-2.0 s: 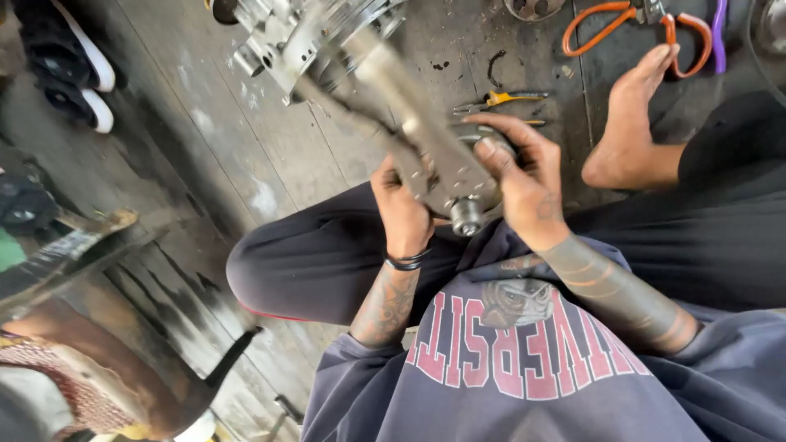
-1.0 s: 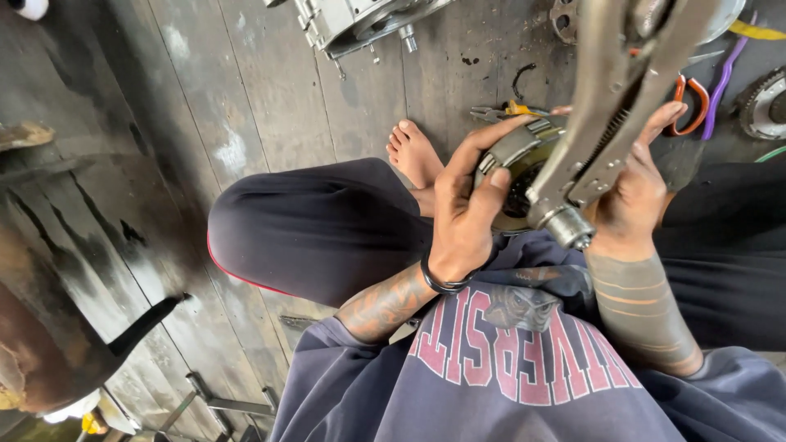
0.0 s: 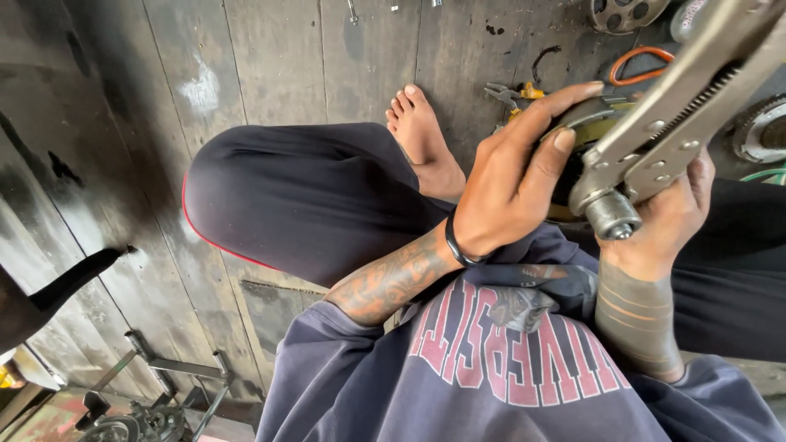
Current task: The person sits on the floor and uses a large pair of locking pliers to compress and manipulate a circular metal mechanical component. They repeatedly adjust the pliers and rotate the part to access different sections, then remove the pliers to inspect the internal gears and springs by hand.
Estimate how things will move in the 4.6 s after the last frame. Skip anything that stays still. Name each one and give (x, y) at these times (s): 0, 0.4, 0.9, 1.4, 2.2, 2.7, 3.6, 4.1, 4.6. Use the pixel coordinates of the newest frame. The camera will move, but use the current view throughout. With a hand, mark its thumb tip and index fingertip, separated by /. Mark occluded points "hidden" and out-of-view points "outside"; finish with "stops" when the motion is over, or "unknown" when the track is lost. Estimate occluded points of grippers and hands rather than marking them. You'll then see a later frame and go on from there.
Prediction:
round metal clutch assembly: (587, 147) (590, 169) (573, 164) (596, 162) (561, 183) (571, 172) (587, 184) (584, 193) (569, 196)
large silver locking pliers: (688, 104) (583, 78) (582, 73) (708, 94) (624, 114) (476, 87) (457, 120) (466, 129) (456, 144)
left hand: (565, 138)/(588, 90) (532, 154)/(543, 116) (514, 159)/(514, 117) (575, 166)/(601, 104) (544, 181)/(549, 137) (500, 169)/(529, 120) (513, 193)/(557, 138) (513, 203)/(559, 143) (538, 177)/(549, 146)
right hand: (654, 155)/(670, 124) (649, 147)/(666, 99) (664, 139)/(631, 117) (702, 145)/(696, 87) (648, 190)/(675, 164) (611, 174)/(629, 149) (615, 192)/(632, 175) (610, 213)/(616, 184) (599, 211)/(601, 197)

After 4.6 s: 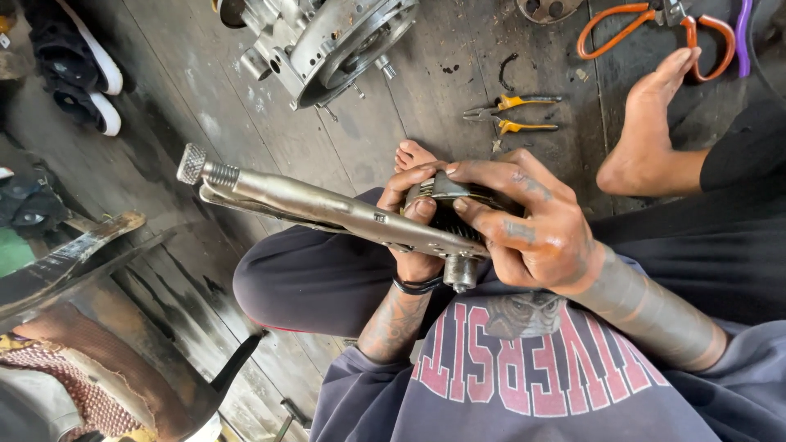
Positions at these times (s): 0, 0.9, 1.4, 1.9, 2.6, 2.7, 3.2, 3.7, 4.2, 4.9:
round metal clutch assembly: (452, 211) (465, 215) (459, 206) (464, 184) (465, 172) (464, 171) (462, 180) (462, 198) (456, 182) (449, 190)
large silver locking pliers: (332, 211) (319, 185) (333, 169) (379, 142) (394, 144) (398, 148) (390, 157) (305, 206) (302, 206) (292, 219)
left hand: (430, 202)/(432, 173) (416, 195)/(425, 171) (408, 189)/(423, 165) (412, 177)/(414, 155) (408, 180)/(402, 167) (413, 177)/(407, 163) (396, 180)/(398, 166) (407, 198)/(417, 166) (389, 192)/(396, 157) (383, 203)/(394, 162)
right hand: (474, 216)/(456, 209) (544, 221)/(530, 176) (509, 213)/(494, 166) (505, 222)/(483, 146) (491, 188)/(492, 139) (493, 194)/(486, 144) (500, 210)/(485, 152) (493, 220)/(496, 165) (482, 191)/(484, 146) (500, 195)/(477, 150)

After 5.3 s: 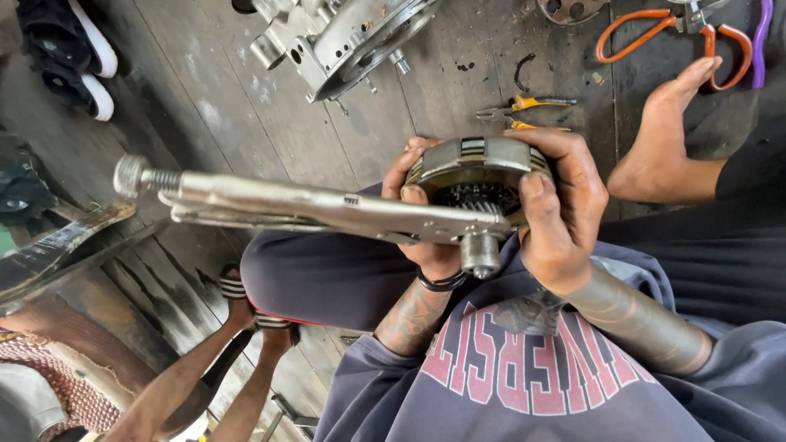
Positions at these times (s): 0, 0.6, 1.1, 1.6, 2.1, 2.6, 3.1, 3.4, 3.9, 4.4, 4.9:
round metal clutch assembly: (476, 180) (478, 143) (477, 159) (479, 168) (490, 168) (498, 186) (508, 178) (508, 182) (491, 212) (484, 205) (462, 164)
large silver locking pliers: (319, 209) (356, 118) (343, 115) (330, 133) (359, 123) (369, 135) (408, 120) (410, 128) (442, 104) (508, 78) (573, 27)
left hand: (417, 192)/(421, 158) (433, 165)/(423, 150) (413, 173)/(398, 123) (423, 187)/(411, 136) (456, 177)/(426, 131) (430, 185)/(447, 139) (451, 179)/(439, 156) (441, 179)/(437, 155) (468, 173)/(463, 148) (420, 139)/(447, 118) (417, 172)/(411, 104)
right hand: (528, 183)/(514, 138) (525, 118)/(503, 99) (551, 203)/(519, 126) (525, 212)/(520, 139) (527, 219)/(529, 136) (537, 183)/(522, 131) (523, 168)/(504, 132) (507, 197)/(484, 141) (542, 239)/(484, 149) (515, 247)/(518, 125) (464, 231)/(537, 124)

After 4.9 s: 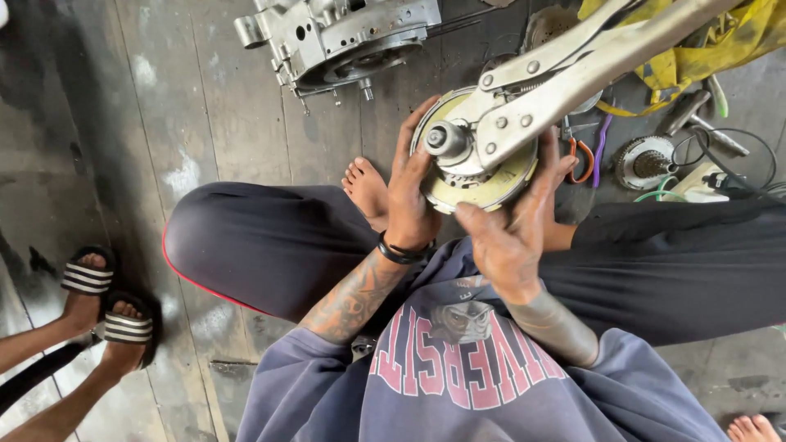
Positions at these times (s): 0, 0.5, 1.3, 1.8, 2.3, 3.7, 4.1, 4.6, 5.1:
round metal clutch assembly: (474, 153) (454, 170) (471, 189) (475, 181) (469, 174) (462, 196) (447, 183) (447, 195) (440, 197)
large silver locking pliers: (583, 74) (591, 127) (592, 179) (588, 172) (585, 162) (488, 139) (536, 142) (536, 230) (536, 241)
left hand: (432, 153)/(434, 104) (417, 151)/(431, 113) (434, 163)/(459, 127) (438, 159)/(453, 123) (441, 166)/(452, 120) (449, 178)/(450, 158) (465, 185)/(452, 154) (448, 208)/(430, 163) (445, 210)/(427, 172)
right hand: (465, 207)/(547, 130) (544, 191)/(539, 157) (545, 217)/(540, 172) (540, 201)/(545, 166) (513, 211)/(516, 176) (493, 174)/(488, 160) (515, 209)/(482, 147) (498, 209)/(510, 165) (491, 212)/(493, 166)

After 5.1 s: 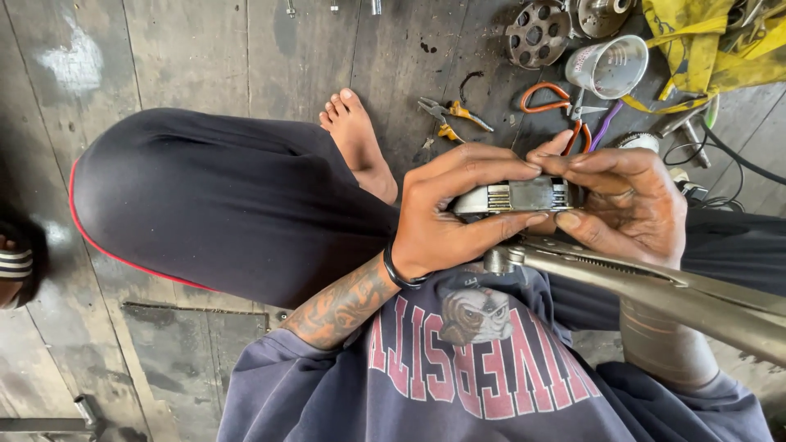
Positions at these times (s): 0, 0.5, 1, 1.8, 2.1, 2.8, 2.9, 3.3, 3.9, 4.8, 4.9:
round metal clutch assembly: (516, 198) (507, 165) (525, 179) (521, 182) (523, 178) (528, 178) (531, 171) (542, 176) (520, 137) (608, 174) (604, 177)
large silver locking pliers: (657, 289) (658, 191) (458, 287) (403, 302) (386, 277) (380, 266) (384, 256) (385, 265) (427, 67) (772, 231) (776, 232)
left hand: (532, 221)/(529, 170) (510, 182)/(494, 135) (474, 193)/(481, 139) (471, 195)/(477, 141) (465, 187)/(474, 134) (472, 187)/(488, 132) (479, 180)/(485, 128) (487, 184)/(496, 133) (455, 146)/(462, 100) (659, 193)/(639, 145) (656, 197)/(637, 147)
right hand: (567, 223)/(589, 169) (552, 176)/(566, 140) (572, 205)/(581, 156) (546, 215)/(574, 159) (539, 205)/(586, 150) (546, 200)/(580, 155) (542, 196)/(578, 150) (571, 220)/(578, 153) (571, 131)/(566, 114) (666, 187)/(632, 147) (665, 188)/(631, 149)

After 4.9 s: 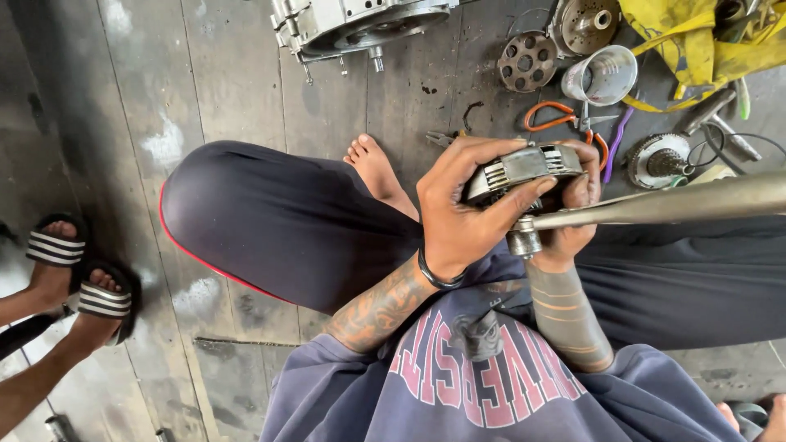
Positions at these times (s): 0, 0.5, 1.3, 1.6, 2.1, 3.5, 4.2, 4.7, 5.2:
round metal clutch assembly: (523, 174) (528, 180) (528, 168) (507, 169) (481, 187) (518, 202) (634, 146) (535, 119) (391, 198)
large silver locking pliers: (669, 203) (683, 182) (670, 156) (653, 153) (620, 128) (599, 51) outside outside outside
left hand: (545, 182)/(517, 143) (536, 202)/(522, 144) (490, 196)/(488, 130) (469, 185)/(470, 133) (434, 161)/(464, 139) (462, 159)/(492, 166) (410, 209)/(468, 186) (483, 250)/(437, 139) (377, 246)/(322, 200)
right hand: (588, 180)/(562, 151) (589, 179)/(558, 147) (544, 210)/(559, 183) (563, 191)/(573, 154) (566, 213)/(554, 190) (560, 269)/(552, 169) (707, 147)/(675, 61) (654, 99)/(631, 9) (397, 234)/(414, 146)

